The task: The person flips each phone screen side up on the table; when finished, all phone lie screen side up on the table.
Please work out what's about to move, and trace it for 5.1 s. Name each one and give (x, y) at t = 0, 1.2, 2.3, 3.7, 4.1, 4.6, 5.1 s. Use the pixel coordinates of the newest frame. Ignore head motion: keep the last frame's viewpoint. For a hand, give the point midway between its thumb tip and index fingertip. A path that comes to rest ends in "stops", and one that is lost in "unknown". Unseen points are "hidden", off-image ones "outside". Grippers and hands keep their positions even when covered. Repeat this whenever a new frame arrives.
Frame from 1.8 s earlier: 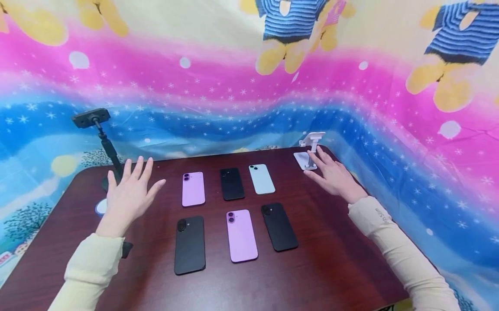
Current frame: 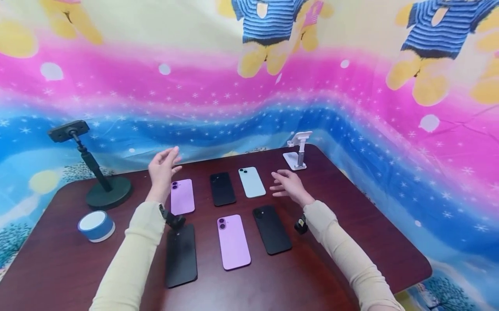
left hand: (173, 149) (218, 163) (234, 169) (236, 165) (238, 167) (241, 169) (233, 168)
right hand: (271, 172) (261, 184) (261, 187) (262, 192) stops

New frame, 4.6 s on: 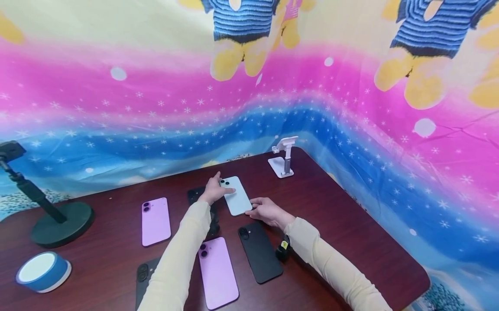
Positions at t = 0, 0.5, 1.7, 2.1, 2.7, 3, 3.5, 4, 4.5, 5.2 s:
left hand: (222, 180) (214, 180) (218, 182) (220, 181) (224, 180) (226, 180) (227, 180) (229, 181) (227, 180) (224, 191)
right hand: (246, 208) (243, 207) (235, 208) (236, 208) (238, 207) (238, 210) (238, 207) (237, 196) (241, 190) (246, 186)

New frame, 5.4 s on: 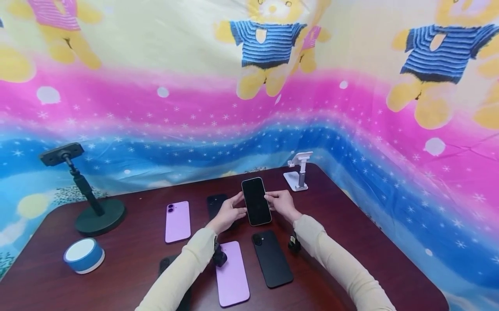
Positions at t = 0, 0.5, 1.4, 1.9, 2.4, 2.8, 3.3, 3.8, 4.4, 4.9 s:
left hand: (240, 200) (238, 203) (237, 203) (235, 205) (237, 202) (235, 203) (238, 204) (238, 203) (229, 200) (210, 192)

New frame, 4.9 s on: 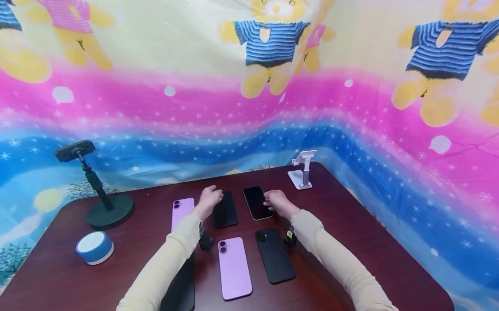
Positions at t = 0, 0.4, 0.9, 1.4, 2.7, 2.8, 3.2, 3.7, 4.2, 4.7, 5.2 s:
right hand: (258, 196) (237, 217) (233, 217) (235, 217) (228, 219) (227, 219) (224, 221) (220, 223) (224, 220) stops

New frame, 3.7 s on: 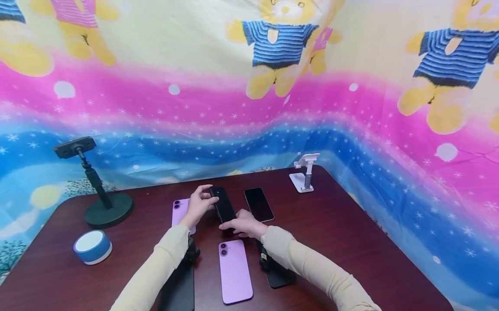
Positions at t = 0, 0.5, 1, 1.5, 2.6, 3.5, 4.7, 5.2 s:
left hand: (211, 191) (215, 187) (214, 189) (215, 191) (216, 194) (215, 195) (211, 204) (210, 206)
right hand: (222, 225) (226, 221) (226, 222) (225, 223) (223, 207) (234, 202) (235, 208) (233, 210)

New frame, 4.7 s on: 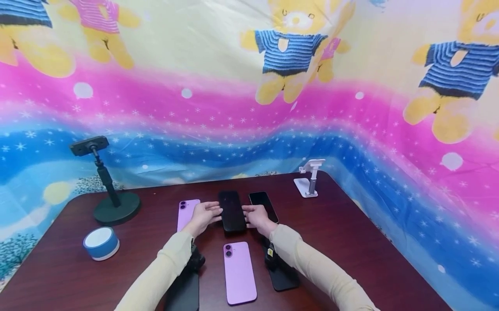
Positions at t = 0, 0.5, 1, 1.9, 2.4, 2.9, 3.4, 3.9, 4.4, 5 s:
left hand: (217, 205) (216, 207) (213, 210) (212, 210) (214, 210) (214, 211) (214, 212) (214, 212) (210, 209) (189, 205)

